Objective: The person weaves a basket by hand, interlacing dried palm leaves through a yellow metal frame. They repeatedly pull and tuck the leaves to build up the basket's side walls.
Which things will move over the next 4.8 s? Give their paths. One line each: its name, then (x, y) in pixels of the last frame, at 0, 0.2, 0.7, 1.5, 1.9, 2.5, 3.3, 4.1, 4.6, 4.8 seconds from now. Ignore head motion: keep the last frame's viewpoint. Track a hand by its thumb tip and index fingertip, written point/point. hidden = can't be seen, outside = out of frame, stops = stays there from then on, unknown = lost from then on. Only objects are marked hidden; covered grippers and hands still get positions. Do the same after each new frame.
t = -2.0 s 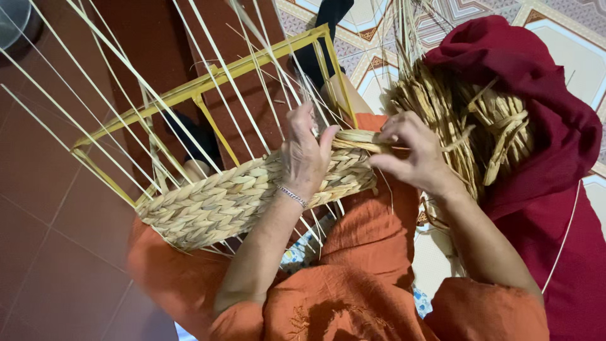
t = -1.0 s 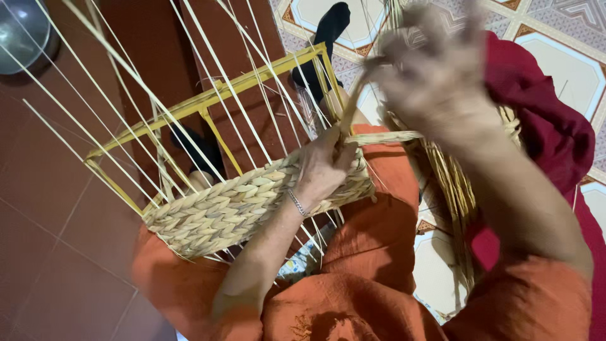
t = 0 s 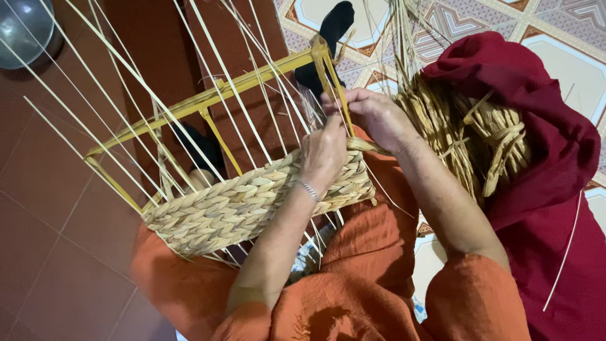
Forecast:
long golden leaf strand: (327, 76) (326, 72) (349, 103) (410, 128) (474, 103) (239, 215) (221, 217) (308, 259) stops
pale dried leaf strand: (365, 145) (365, 145) (365, 145) (365, 145) (365, 145) (365, 145) (414, 105) (336, 107) (327, 111) (329, 106)
left hand: (340, 127)/(341, 127) (341, 137)/(347, 134) (357, 123)/(357, 124) (355, 124)/(352, 124) (308, 162)/(311, 151) (291, 157)/(318, 161) (278, 153)/(299, 171) (338, 204)/(349, 198) (346, 147)/(341, 137) (348, 138)/(330, 118)
right hand: (352, 107)/(336, 104) (355, 100)/(353, 85) (380, 126)/(369, 112) (477, 111)/(480, 103) outside (335, 174)/(340, 172) (370, 127)/(370, 132) (351, 118)/(351, 111) (351, 116)/(343, 118) (350, 120)/(341, 121)

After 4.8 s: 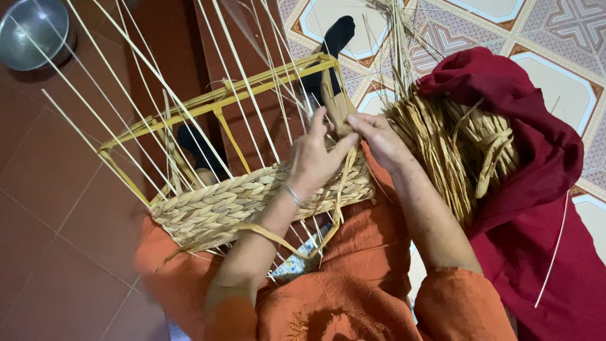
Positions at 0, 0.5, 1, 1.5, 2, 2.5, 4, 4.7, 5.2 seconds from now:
woven basket on yellow metal frame: (254, 182) (248, 182) (250, 181) (243, 184) (251, 183) (241, 185) (252, 186) (246, 186) (250, 178)
long golden leaf strand: (308, 254) (298, 255) (280, 232) (269, 236) (286, 235) (243, 161) (298, 177) (309, 151) (269, 160)
pale dried leaf strand: (333, 104) (306, 137) (280, 161) (232, 167) (270, 183) (307, 199) (315, 186) (297, 199) (292, 192)
left hand: (350, 136)/(333, 118) (310, 164)/(321, 174) (201, 182)/(218, 181) (304, 161)/(302, 156) (337, 149)/(336, 136) (291, 172)/(286, 134) (276, 198)/(278, 183) (304, 156)/(295, 153) (224, 177)/(220, 177)
right hand: (351, 121)/(342, 122) (344, 120)/(346, 120) (357, 133)/(349, 123) (345, 133)/(341, 125) (351, 117)/(355, 118) (336, 139)/(331, 136) (380, 76)/(368, 82) (334, 134)/(339, 132) (388, 112)/(387, 109)

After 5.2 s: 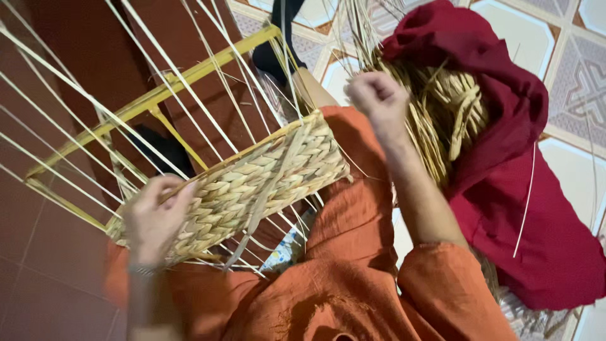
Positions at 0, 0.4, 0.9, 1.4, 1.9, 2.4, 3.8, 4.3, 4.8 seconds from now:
woven basket on yellow metal frame: (220, 180) (221, 177) (219, 178) (212, 188) (208, 185) (204, 187) (211, 181) (213, 176) (215, 175)
long golden leaf strand: (237, 157) (241, 146) (222, 155) (208, 164) (225, 156) hidden hidden hidden hidden
pale dried leaf strand: (270, 188) (270, 188) (270, 188) (270, 188) (270, 188) hidden (232, 119) hidden hidden
dried leaf strand: hidden (413, 95) (342, 118) (184, 219) (171, 156) (195, 179) (188, 211) (250, 182) (242, 179)
left hand: (190, 184)/(186, 183) (167, 183)/(161, 188) (291, 163)/(288, 145) outside/(4, 232) (178, 170)/(171, 168) (293, 133)/(290, 128) (253, 131)/(273, 134) (233, 159)/(233, 157) (238, 180)/(224, 168)
right hand: (357, 87)/(356, 85) (404, 97)/(408, 94) (372, 136)/(375, 132) (323, 135)/(319, 131) (306, 121)/(304, 115) (316, 133)/(312, 129) (295, 116)/(289, 112) (283, 122)/(297, 127) (284, 108)/(281, 97)

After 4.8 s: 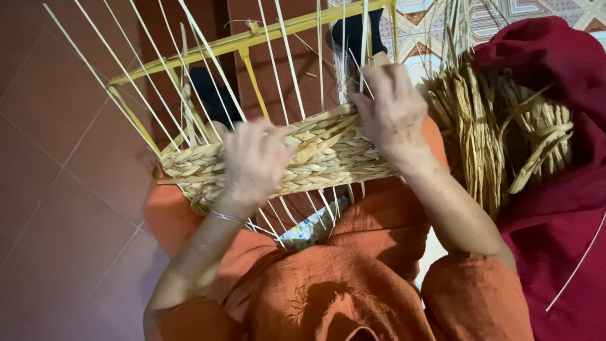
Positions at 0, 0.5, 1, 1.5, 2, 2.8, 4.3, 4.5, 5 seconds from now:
woven basket on yellow metal frame: (276, 140) (269, 151) (262, 153) (270, 148) (276, 149) (267, 154) (273, 154) (277, 154) (266, 157)
dried leaf strand: (298, 152) (287, 104) (264, 107) (291, 118) (297, 138) (293, 139) (286, 165) (299, 157) (234, 113)
left hand: (294, 151)/(284, 136) (273, 113)/(269, 111) (339, 89)/(336, 89) (299, 136)/(300, 125) (284, 145)/(282, 139) (263, 139)/(269, 133) (262, 152)/(256, 146) (284, 172)/(284, 161) (299, 148)/(295, 140)
right hand: (361, 92)/(363, 80) (349, 119)/(349, 110) (354, 113)/(354, 106) (350, 119)/(345, 114) (343, 104)/(351, 111) (335, 127)/(331, 118) (329, 104)/(333, 93) (318, 115)/(308, 108) (316, 123)/(316, 117)

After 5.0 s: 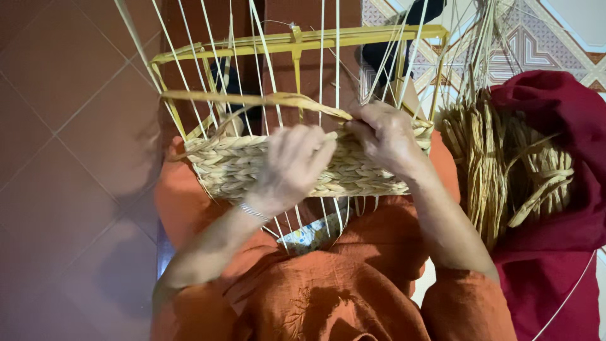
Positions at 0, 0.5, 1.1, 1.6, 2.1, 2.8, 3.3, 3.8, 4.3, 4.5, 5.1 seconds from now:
woven basket on yellow metal frame: (303, 147) (305, 145) (311, 145) (312, 147) (311, 141) (309, 142) (303, 144) (298, 143) (317, 140) stops
dried leaf strand: (275, 99) (280, 121) (305, 130) hidden hidden hidden hidden hidden hidden hidden hidden
dried leaf strand: hidden hidden hidden hidden hidden hidden hidden (483, 128) (336, 161) (279, 166) (191, 129)
left hand: (335, 144)/(334, 136) (312, 99)/(325, 107) (294, 135)/(291, 126) (303, 177)/(304, 150) (313, 113)/(312, 95) (296, 134)/(286, 124) (259, 151)/(250, 149) (165, 168)/(150, 171) (326, 165)/(335, 156) (204, 137)/(226, 147) (274, 125)/(268, 118)
right hand: (352, 124)/(353, 118) (353, 121)/(351, 114) (346, 124)/(350, 126) (344, 119)/(339, 104) (337, 126)/(331, 117) (328, 129)/(332, 128) (470, 100)/(460, 99) (483, 133)/(491, 131) (343, 181)/(343, 174) (332, 163)/(329, 159) (327, 120)/(328, 118)

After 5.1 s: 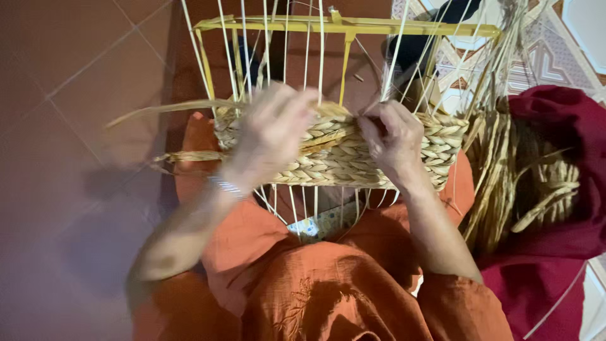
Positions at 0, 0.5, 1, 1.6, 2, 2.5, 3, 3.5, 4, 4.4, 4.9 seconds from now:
woven basket on yellow metal frame: (339, 133) (341, 132) (340, 132) (344, 131) (343, 132) (343, 134) (345, 137) (339, 135) (342, 134) (353, 129) (352, 129)
dried leaf strand: (223, 103) (243, 117) (242, 118) (252, 116) (166, 113) (216, 126) (209, 133) (202, 141) (256, 144) (260, 142) (254, 96)
left hand: (312, 112)/(307, 104) (351, 120)/(343, 114) (356, 123)/(348, 116) (326, 149)/(323, 129) (301, 109)/(299, 105) (334, 98)/(337, 93) (317, 126)/(323, 108) (292, 114)/(297, 112) (181, 85)/(195, 90) (241, 135)/(229, 133) (248, 105)/(239, 98)
right hand: (363, 116)/(366, 114) (371, 129)/(372, 124) (369, 129)/(372, 127) (368, 102)/(376, 98) (352, 127)/(353, 114) (361, 99)/(359, 93) (360, 107)/(362, 100) (351, 119)/(351, 96) (358, 115)/(359, 110) (344, 128)/(334, 113) (341, 119)/(345, 116)

